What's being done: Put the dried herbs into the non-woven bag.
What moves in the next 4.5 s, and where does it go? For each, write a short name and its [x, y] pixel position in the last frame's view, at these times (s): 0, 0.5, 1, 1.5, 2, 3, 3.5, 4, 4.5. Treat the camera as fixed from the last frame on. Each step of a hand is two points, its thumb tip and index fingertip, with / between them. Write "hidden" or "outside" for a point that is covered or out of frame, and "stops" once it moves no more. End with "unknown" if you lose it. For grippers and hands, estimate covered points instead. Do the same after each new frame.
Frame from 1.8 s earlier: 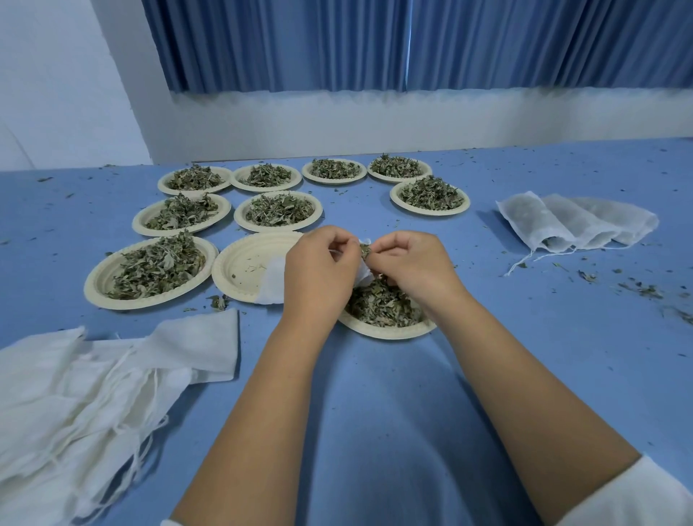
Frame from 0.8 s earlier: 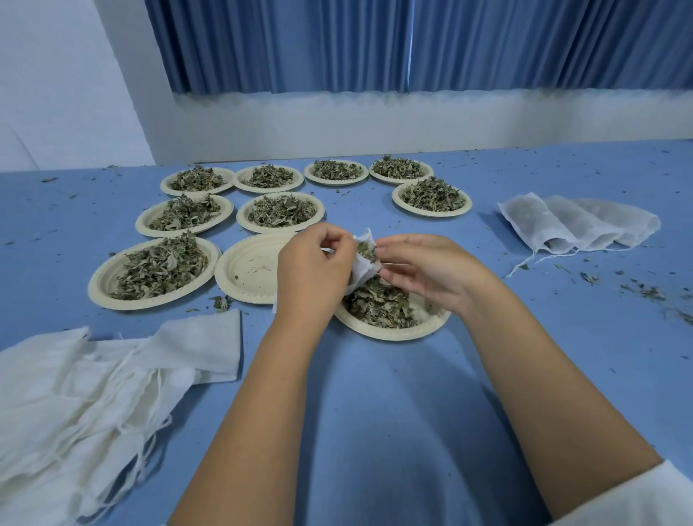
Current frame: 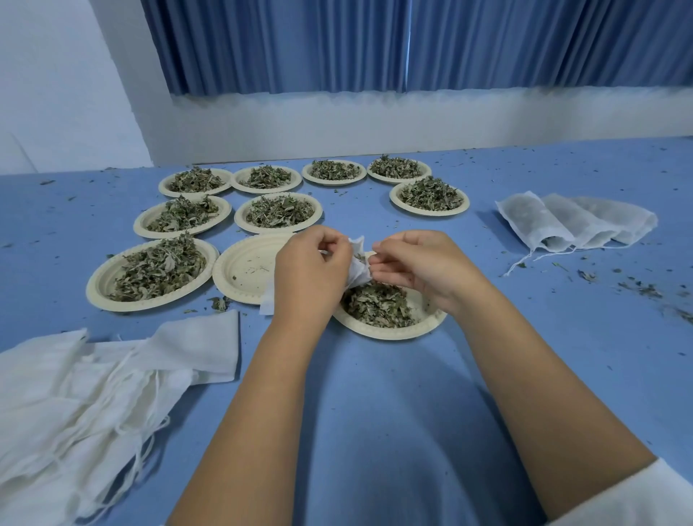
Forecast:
white non-woven drawstring bag: [356, 266] [356, 272] [348, 264] [345, 258] [345, 259] [350, 267] [349, 271] [271, 285] [266, 292]
dried green herbs: [378, 304] [378, 304] [368, 297] [375, 266] [386, 238] [361, 237] [357, 254] [365, 259] [363, 264]
left hand: [342, 239]/[348, 243] [343, 241]/[350, 247] [331, 238]/[338, 243] [325, 233]/[331, 236] [324, 233]/[332, 235] [333, 237]/[346, 239] [332, 237]/[341, 237] [350, 245]/[359, 250] [349, 244]/[357, 247]
right hand: [369, 246]/[374, 251] [375, 245]/[371, 244] [351, 311]/[351, 293] [363, 269]/[365, 263] [379, 230]/[383, 221] [360, 234]/[364, 224] [352, 259]/[356, 256] [362, 258]/[357, 255] [361, 255]/[354, 257]

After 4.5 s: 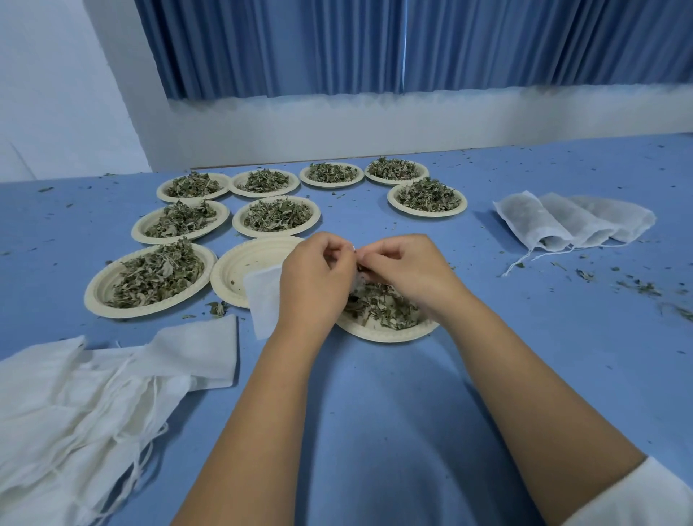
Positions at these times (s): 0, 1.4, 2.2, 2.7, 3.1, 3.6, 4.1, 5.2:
white non-woven drawstring bag: [264, 296] [360, 265] [355, 264] [367, 270] [353, 266] stops
dried green herbs: [361, 267] [380, 306] [380, 306] [380, 306] [380, 306] [370, 301] [363, 297] [377, 296]
left hand: [346, 246]/[354, 250] [337, 235]/[346, 238] [333, 235]/[341, 236] [355, 243]/[363, 241] [328, 232]/[336, 236] [322, 233]/[329, 237] stops
right hand: [358, 258]/[351, 259] [362, 230]/[358, 241] [357, 241]/[355, 250] [365, 273]/[372, 264] [365, 257]/[362, 265] [384, 317]/[348, 289] [354, 315]/[343, 280] [390, 319]/[361, 270]

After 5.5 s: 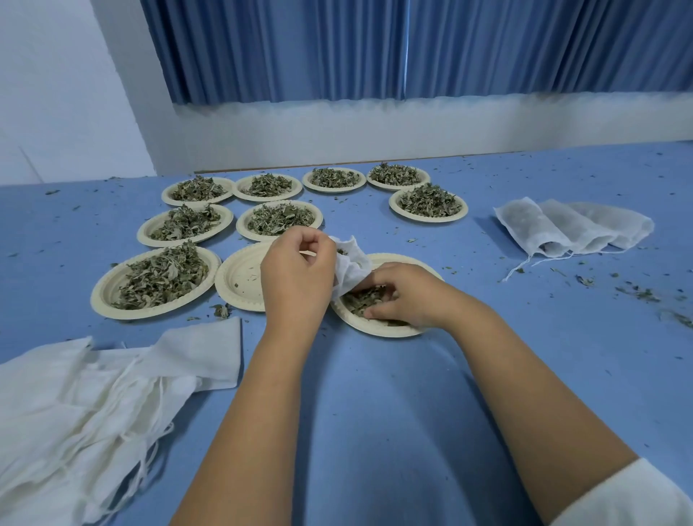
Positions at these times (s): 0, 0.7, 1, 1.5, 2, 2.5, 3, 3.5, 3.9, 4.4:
white non-woven drawstring bag: [350, 267] [342, 259] [342, 266] [345, 276] [362, 283] [274, 298] [272, 294] [276, 286] [363, 290] [361, 279]
beige paper plate: [388, 296] [380, 322] stops
dried green herbs: [367, 299] [357, 325] [376, 291] [396, 265] [383, 280] [383, 277] [369, 269] hidden hidden hidden
left hand: [324, 235]/[331, 238] [314, 230]/[322, 234] [316, 236]/[323, 239] [321, 247]/[331, 252] [351, 250]/[356, 259] [361, 257]/[366, 264] [356, 255]/[361, 263] [355, 255]/[364, 258] [365, 259]/[371, 264] [349, 246]/[357, 249]
right hand: [362, 313]/[344, 286] [347, 343]/[339, 336] [368, 300]/[364, 294] [391, 270]/[388, 263] [372, 281]/[366, 276] [374, 278]/[370, 270] [372, 271]/[360, 264] [359, 271]/[365, 269] [352, 284]/[352, 279] [354, 258]/[363, 262]

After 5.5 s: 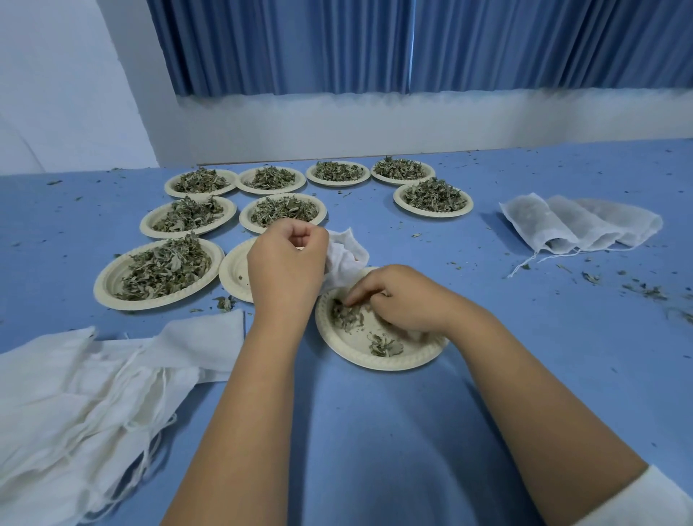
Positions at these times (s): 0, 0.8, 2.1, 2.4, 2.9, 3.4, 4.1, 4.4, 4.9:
white non-woven drawstring bag: [344, 258] [346, 259] [347, 259] [347, 259] [344, 257] [350, 257] [278, 291] [288, 284] [282, 275]
dried green herbs: [349, 316] [363, 329] [353, 321] [353, 319] [364, 311] [393, 244] [393, 274] [389, 293] hidden
left hand: [312, 230]/[319, 232] [316, 232]/[324, 232] [318, 232]/[324, 233] [316, 233]/[324, 235] [313, 229]/[320, 230] [324, 227]/[335, 229] [375, 252]/[381, 256] [388, 262]/[393, 267] [376, 262]/[379, 265]
right hand: [380, 297]/[341, 305] [392, 297]/[365, 312] [339, 336]/[327, 314] [338, 332]/[330, 323] [350, 322]/[344, 318] [385, 241]/[383, 235] [379, 264]/[372, 265] [380, 283]/[373, 287] [381, 267]/[366, 261]

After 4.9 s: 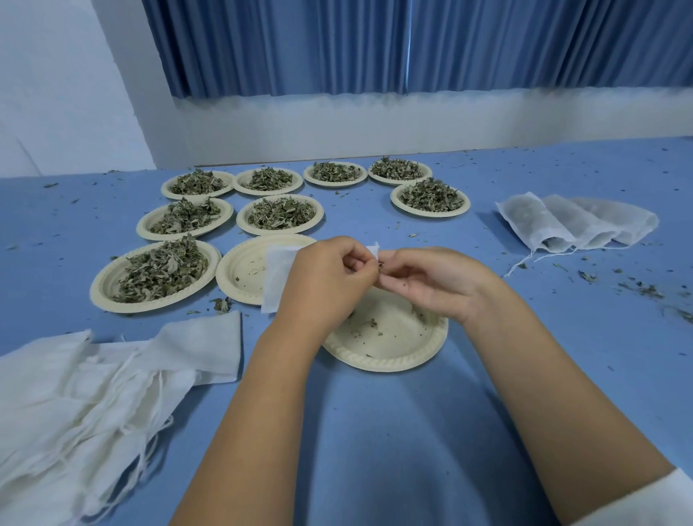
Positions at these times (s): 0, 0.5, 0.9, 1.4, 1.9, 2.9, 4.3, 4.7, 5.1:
white non-woven drawstring bag: [278, 277] [283, 285] [364, 266] [358, 261] [356, 258] [341, 248] [345, 252] [345, 251] [359, 259]
left hand: [372, 263]/[376, 265] [374, 254]/[377, 260] [356, 242]/[363, 244] [344, 236]/[351, 236] [339, 233]/[346, 232] [316, 220]/[323, 221] [323, 224]/[329, 225] [322, 222]/[328, 224] [344, 234]/[351, 236]
right hand: [378, 268]/[363, 262] [369, 265]/[367, 262] [372, 244]/[361, 256] [358, 248]/[357, 253] [376, 232]/[367, 241] [383, 300]/[363, 297] [355, 343]/[350, 344] [367, 311]/[362, 314] [372, 242]/[370, 237]

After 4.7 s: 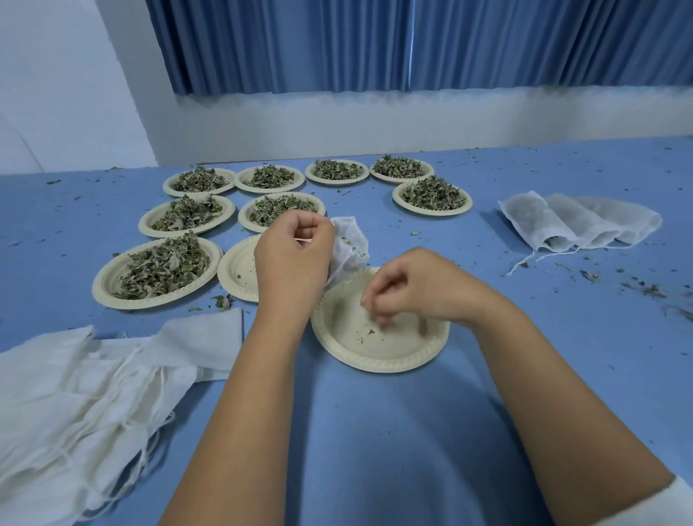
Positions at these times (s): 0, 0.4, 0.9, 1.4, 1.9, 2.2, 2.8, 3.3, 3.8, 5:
white non-woven drawstring bag: [346, 248] [361, 256] [356, 259] [350, 254] [355, 254] [358, 257] [364, 263] [356, 252] [355, 257] [376, 237]
left hand: [324, 220]/[330, 222] [346, 232]/[353, 234] [344, 231]/[349, 232] [335, 228]/[343, 231] [344, 233]/[351, 236] [350, 236]/[361, 238] [355, 244]/[365, 243] [338, 226]/[347, 229] [341, 231]/[351, 232] [351, 207]/[360, 213]
right hand: [369, 308]/[364, 312] [374, 240]/[372, 234] [369, 245]/[355, 244] [358, 265]/[355, 260] [360, 269]/[352, 265] [359, 284]/[356, 281] [351, 292]/[353, 299] [358, 269]/[360, 263] [352, 279]/[358, 273] [400, 222]/[388, 252]

